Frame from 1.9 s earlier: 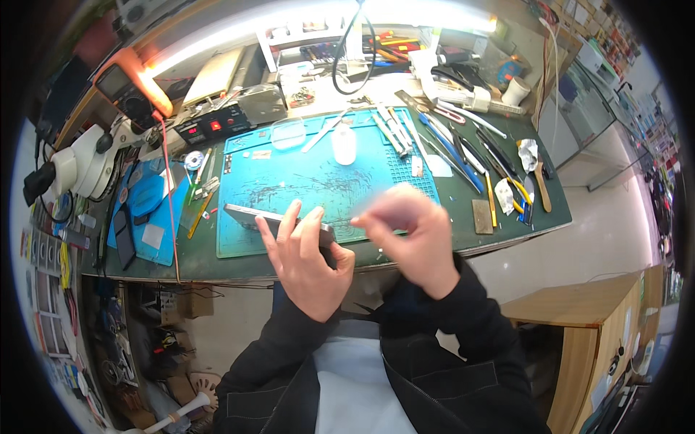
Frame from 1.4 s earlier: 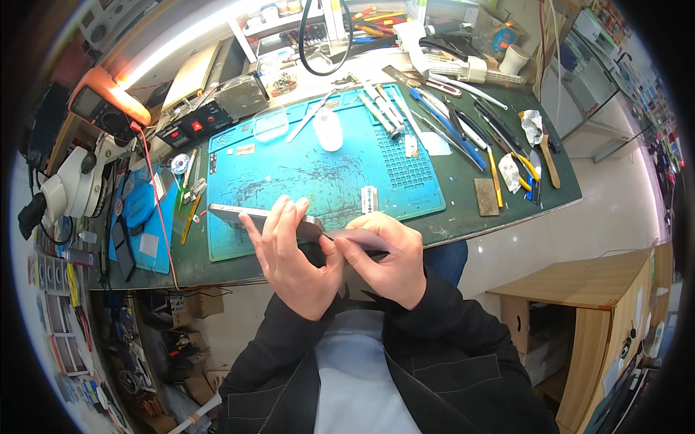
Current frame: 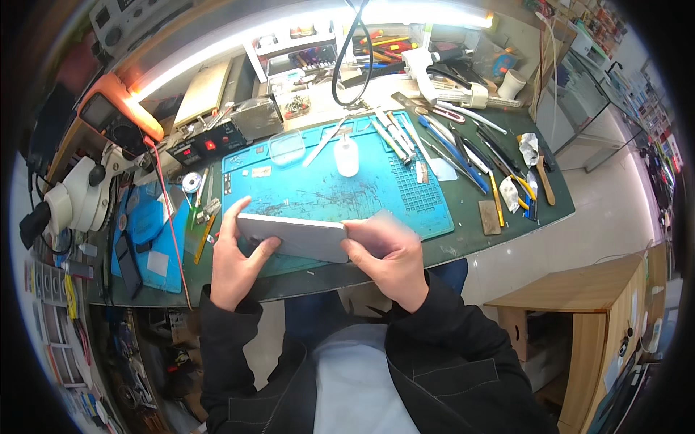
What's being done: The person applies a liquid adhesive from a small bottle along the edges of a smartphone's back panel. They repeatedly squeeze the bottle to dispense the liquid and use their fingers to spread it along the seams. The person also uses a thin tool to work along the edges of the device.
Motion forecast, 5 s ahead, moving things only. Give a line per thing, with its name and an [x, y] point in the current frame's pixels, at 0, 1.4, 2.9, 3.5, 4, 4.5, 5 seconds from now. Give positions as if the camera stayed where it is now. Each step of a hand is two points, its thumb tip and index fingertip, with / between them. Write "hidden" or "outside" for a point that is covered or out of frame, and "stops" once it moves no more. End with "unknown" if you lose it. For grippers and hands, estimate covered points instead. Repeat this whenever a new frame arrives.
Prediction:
silver smartphone: [293, 237] hidden [235, 233] [238, 228] [252, 226] [240, 227] [234, 233]
translucent plastic pry card: [382, 229] hidden [324, 226] [322, 231] [318, 230] [295, 232] [284, 238]

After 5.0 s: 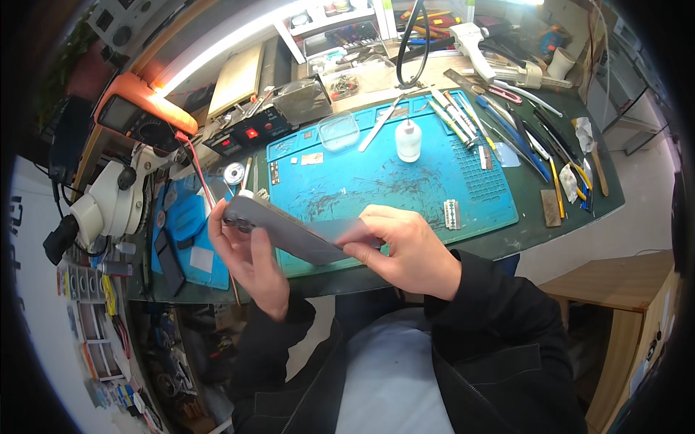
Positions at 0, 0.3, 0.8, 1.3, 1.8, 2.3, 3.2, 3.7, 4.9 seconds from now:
silver smartphone: [288, 231] [280, 242] [274, 246] [272, 254] [277, 246] [273, 238] [391, 215] [380, 225] [380, 225]
translucent plastic pry card: [343, 232] [330, 255] [325, 263] [322, 267] [347, 243] [457, 168] [455, 170] [455, 170] hidden
double-edged razor blade: [452, 214] [452, 214] [452, 214] [452, 214] [452, 214] [452, 214] [473, 162] [460, 142] [360, 196]
left hand: [257, 227]/[216, 202] [278, 240]/[217, 202] [281, 261]/[213, 199] [279, 264]/[220, 208] [272, 252]/[235, 191] [251, 234]/[238, 188] [365, 222]/[354, 190] [394, 170]/[386, 114] [350, 277]/[330, 222]
right hand: [352, 249]/[346, 241] [341, 259]/[334, 251] [330, 263]/[327, 259] [331, 274]/[324, 264] [355, 267]/[348, 233] [463, 208]/[467, 186] [484, 173]/[482, 161] [471, 154]/[470, 144] [380, 206]/[377, 196]

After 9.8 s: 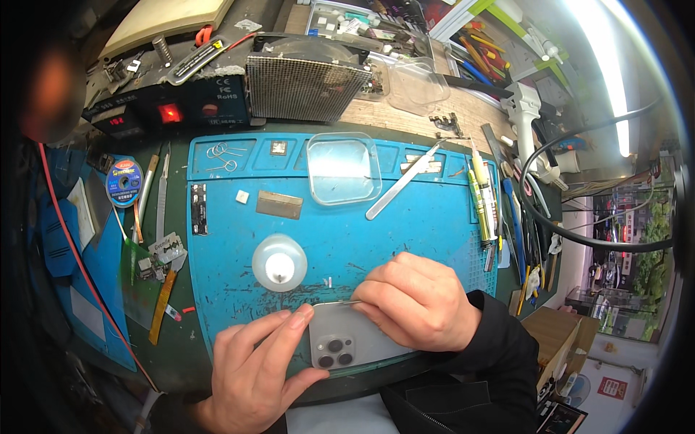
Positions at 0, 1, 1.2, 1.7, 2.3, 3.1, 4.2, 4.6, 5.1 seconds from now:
double-edged razor blade: [352, 303] [346, 297] [347, 292] [341, 283] [337, 280] [330, 277] [329, 275] stops
small plastic squeeze bottle: [279, 263] [279, 263] [279, 263] [272, 244] [267, 286] [268, 298] [276, 295] [261, 277] [259, 273]
right hand: [360, 303]/[364, 294] [356, 301]/[358, 291] [354, 294]/[362, 285] [350, 286]/[359, 282] [348, 283]/[355, 276] [344, 280]/[353, 270] [346, 278]/[349, 270] [346, 280]/[349, 270] [338, 276]/[349, 265]

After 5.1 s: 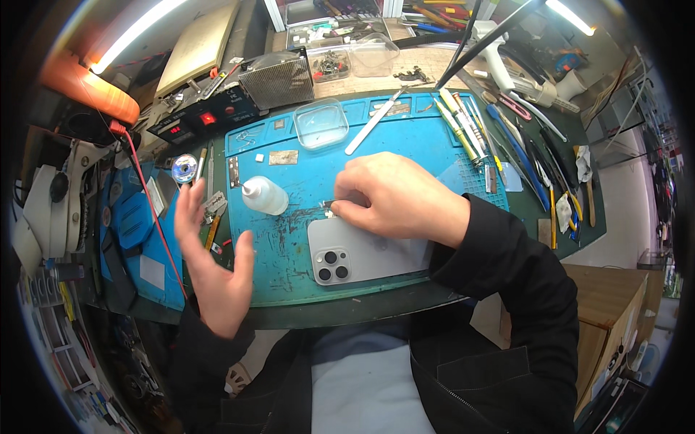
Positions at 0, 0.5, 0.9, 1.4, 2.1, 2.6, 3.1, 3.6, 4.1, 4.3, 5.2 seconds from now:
silver smartphone: [370, 250] [370, 250] [372, 247] [355, 259] [385, 253] [393, 260] [379, 265] stops
translucent plastic pry card: [458, 179] [458, 179] [458, 179] [458, 179] [458, 179] [476, 199] [390, 252] [413, 248] [422, 259] [430, 249] [412, 246]
double-edged razor blade: [330, 208] [331, 208] [331, 208] [327, 237] [337, 244] [345, 257] [346, 252] stops
left hand: [245, 239]/[191, 186] [337, 291]/[306, 221] [339, 285]/[316, 210] [333, 271]/[317, 226] [311, 251]/[313, 248] [319, 262]/[317, 255] stops
right hand: [338, 210]/[350, 203] [339, 211]/[348, 202] [343, 212]/[349, 203] [350, 245]/[361, 242] [477, 188]/[494, 172] [484, 204]/[495, 194] [406, 257]/[404, 250] [408, 252]/[413, 246] [412, 256]/[414, 248] [415, 252]/[419, 245] [411, 251]/[415, 242]

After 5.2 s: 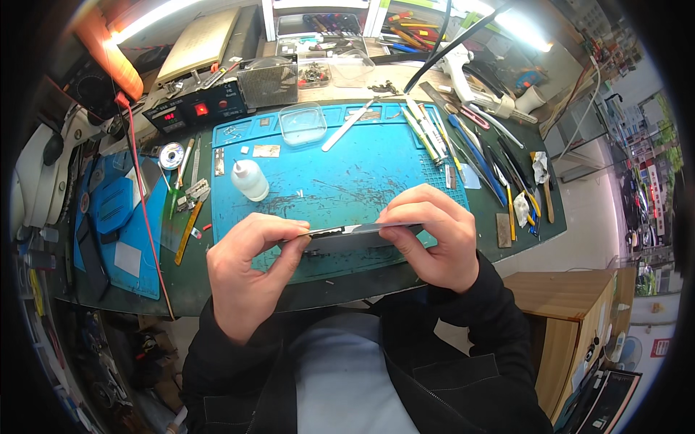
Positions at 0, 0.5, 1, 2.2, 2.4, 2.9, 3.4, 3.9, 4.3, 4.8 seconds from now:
silver smartphone: [355, 239] [354, 238] [353, 238] [346, 241] [346, 241] [345, 242] [344, 241] [338, 239] [342, 234] [342, 217]
translucent plastic pry card: [382, 227] [378, 225] [389, 230] [371, 249] [375, 252] [375, 254] [369, 239] [363, 222] [361, 209] [393, 151]
double-edged razor blade: [327, 232] [327, 229] hidden [329, 230] [329, 229] [331, 230] [329, 229] [293, 221] [223, 235] [223, 235]
right hand: [382, 231]/[385, 220] [374, 229]/[377, 217] [374, 227]/[376, 219] [368, 233]/[361, 223] [371, 232]/[362, 223] [369, 234]/[361, 225] [363, 235]/[355, 223] [351, 231]/[351, 217] [351, 225]/[352, 205] [365, 200]/[358, 184]

